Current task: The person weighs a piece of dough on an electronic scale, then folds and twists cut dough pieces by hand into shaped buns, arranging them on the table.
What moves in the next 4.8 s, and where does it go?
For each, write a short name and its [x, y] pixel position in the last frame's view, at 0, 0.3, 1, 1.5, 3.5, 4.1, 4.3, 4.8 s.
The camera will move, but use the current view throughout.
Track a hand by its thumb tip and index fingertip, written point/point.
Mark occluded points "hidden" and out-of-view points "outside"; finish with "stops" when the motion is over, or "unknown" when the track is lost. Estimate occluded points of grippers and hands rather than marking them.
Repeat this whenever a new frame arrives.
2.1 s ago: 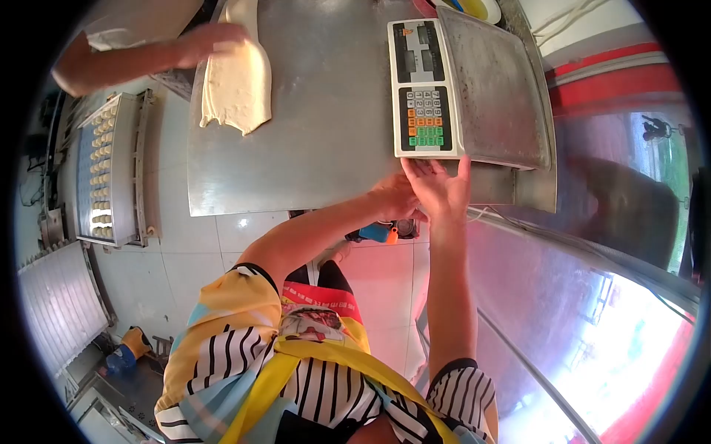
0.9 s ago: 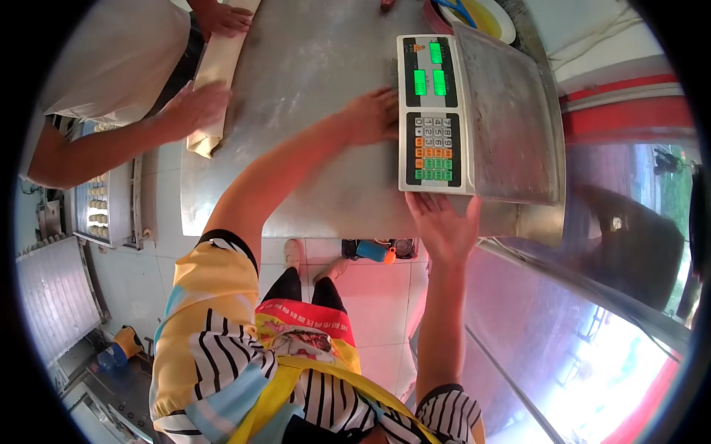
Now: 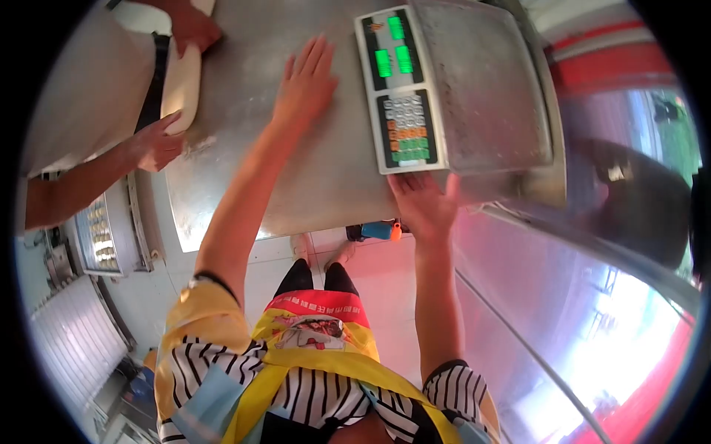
left hand: [334, 80]/[328, 46] [371, 224]/[384, 193] [326, 159]/[320, 113] [324, 221]/[331, 184] [191, 319]/[187, 312] [172, 339]/[172, 335] [161, 339]/[162, 337] [142, 310]/[142, 308]
right hand: [455, 171]/[414, 155] [459, 197]/[426, 181] [436, 270]/[412, 256] [413, 277]/[394, 265] [361, 327]/[361, 328] [206, 305]/[208, 295] [214, 303]/[218, 299] [185, 293]/[188, 292]

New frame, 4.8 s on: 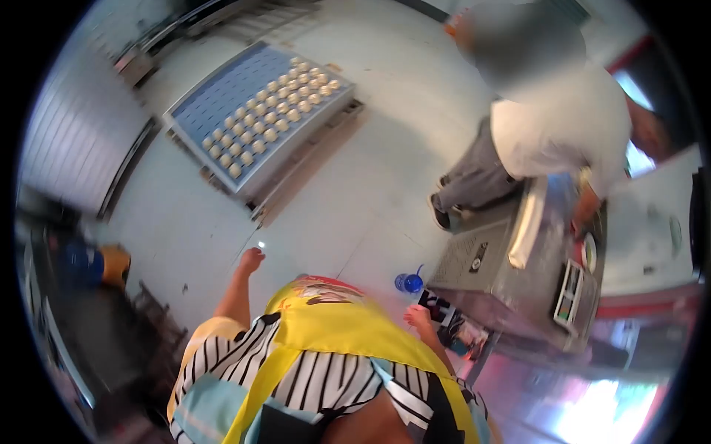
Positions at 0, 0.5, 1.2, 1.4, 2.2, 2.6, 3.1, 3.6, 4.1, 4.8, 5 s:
ragged dough end piece: hidden hidden hidden hidden hidden hidden hidden hidden [515, 259] [554, 292] [557, 294]
left hand: [262, 254]/[261, 252] [270, 229]/[268, 229] [322, 259]/[322, 258] unknown
right hand: [410, 306]/[407, 307] [426, 382]/[429, 383] outside unknown

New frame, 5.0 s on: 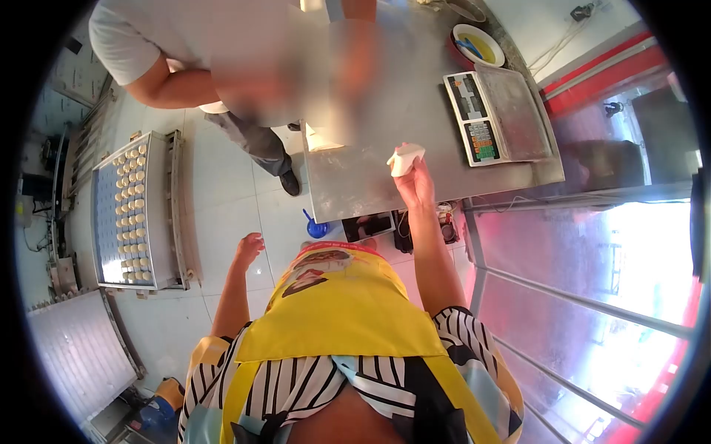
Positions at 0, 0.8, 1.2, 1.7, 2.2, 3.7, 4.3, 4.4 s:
ragged dough end piece: [405, 159] [462, 134] [524, 132] [529, 131] [518, 133] [395, 150] stops
layered dough piece: [325, 142] [325, 142] [325, 142] [325, 142] [325, 142] [507, 101] [522, 134] [522, 134]
left hand: [261, 240]/[260, 236] [288, 255]/[285, 253] [292, 242]/[290, 239] [291, 245]/[287, 242] [292, 256]/[289, 254] [275, 255]/[273, 251] [290, 255]/[287, 252] [294, 251]/[291, 248]
right hand: [416, 157]/[412, 144] [469, 128]/[472, 124] [523, 126]/[534, 121] [494, 150]/[496, 143] [520, 127]/[530, 132] [507, 109]/[514, 104] [540, 145]/[547, 149] [540, 145]/[546, 150]

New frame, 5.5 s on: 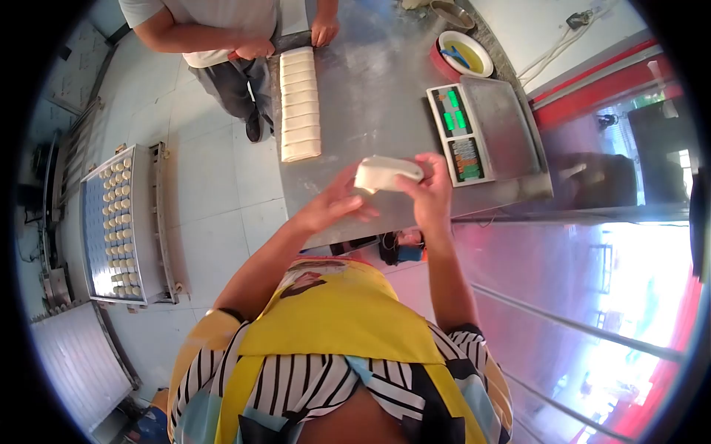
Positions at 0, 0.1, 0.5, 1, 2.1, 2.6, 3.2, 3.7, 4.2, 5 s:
ragged dough end piece: [374, 173] [374, 173] [374, 173] [374, 173] [374, 173] [374, 173] [374, 173] [374, 173] [374, 173] [341, 203]
layered dough piece: [388, 173] [355, 181] [308, 208] [337, 216] [338, 212] [334, 208] [331, 203] [331, 201] [329, 199] [404, 189]
left hand: [358, 197]/[364, 173] [345, 189]/[355, 174] [301, 193]/[308, 195] [335, 194]/[333, 206] [326, 211]/[336, 212] [334, 202]/[346, 200] [332, 196]/[338, 190] [329, 192]/[335, 189] [327, 188]/[333, 187] [399, 168]/[408, 167]
right hand: [401, 177]/[422, 155] [365, 190]/[385, 168] [315, 219]/[326, 207] [335, 236]/[345, 219] [351, 209]/[354, 209] [346, 208]/[335, 207] [330, 210]/[332, 214] [337, 210]/[346, 210] [349, 199]/[366, 189] [331, 201]/[356, 198]

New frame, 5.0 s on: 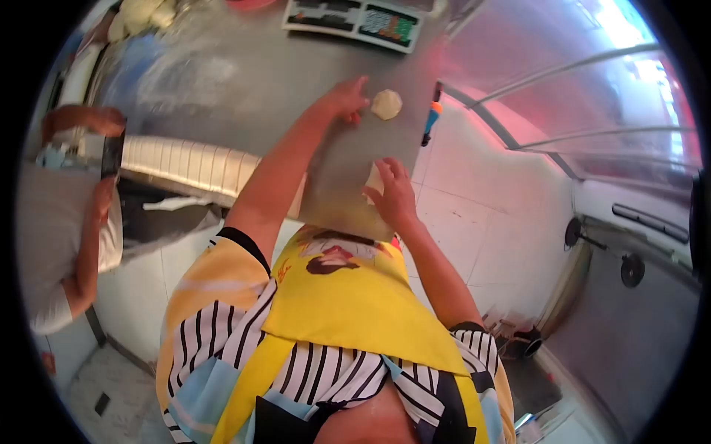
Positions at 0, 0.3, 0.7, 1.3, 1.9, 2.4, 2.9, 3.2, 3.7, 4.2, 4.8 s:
layered dough piece: [298, 198] [298, 198] [320, 177] [347, 211] [330, 168] [320, 147] [331, 141] [330, 139] [331, 137] [366, 97] [361, 96]
left hand: [364, 101]/[365, 89] [259, 134]/[259, 123] [281, 159]/[305, 168] [336, 199]/[338, 203] [321, 172]/[324, 161] [312, 139]/[313, 135] [322, 137]/[318, 130] [320, 138]/[315, 132] [318, 131]/[317, 130] [356, 92]/[354, 90] [264, 145]/[281, 150]
right hand: [365, 191]/[376, 164] [301, 187]/[303, 164] [322, 187]/[328, 171] [357, 224]/[357, 210] [329, 179]/[332, 158] [326, 126]/[319, 139] [338, 143]/[340, 135] [337, 139]/[340, 134] [343, 137]/[346, 127] [363, 157]/[368, 154] [280, 182]/[286, 165]

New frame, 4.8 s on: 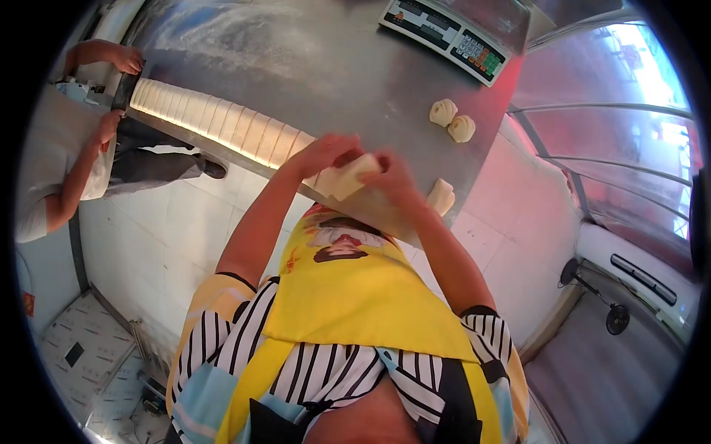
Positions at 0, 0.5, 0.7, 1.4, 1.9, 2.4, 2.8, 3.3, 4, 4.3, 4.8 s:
layered dough piece: [354, 176] [388, 159] [395, 164] [416, 165] [406, 161] [399, 162] [398, 160] [398, 156] [421, 97] stops
layered dough piece: [327, 179] [327, 179] [327, 179] [327, 179] [327, 179] [327, 179] [327, 179] [327, 179] [327, 179] [331, 173] [380, 154]
left hand: [353, 137]/[364, 146] [379, 145]/[380, 154] [388, 152]/[388, 156] [408, 172]/[413, 161] [399, 159]/[402, 153] [393, 160]/[388, 153] [391, 156]/[388, 150] [391, 145]/[388, 140] [372, 83]/[369, 66] [334, 134]/[343, 140] [369, 141]/[373, 147]
right hand: [360, 179]/[365, 161] [393, 177]/[403, 156] [407, 175]/[409, 159] [421, 144]/[417, 142] [416, 150]/[406, 164] [406, 168]/[410, 160] [406, 164]/[412, 157] [409, 159]/[414, 152] [349, 162]/[358, 147] [334, 172]/[340, 155] [386, 172]/[393, 152]

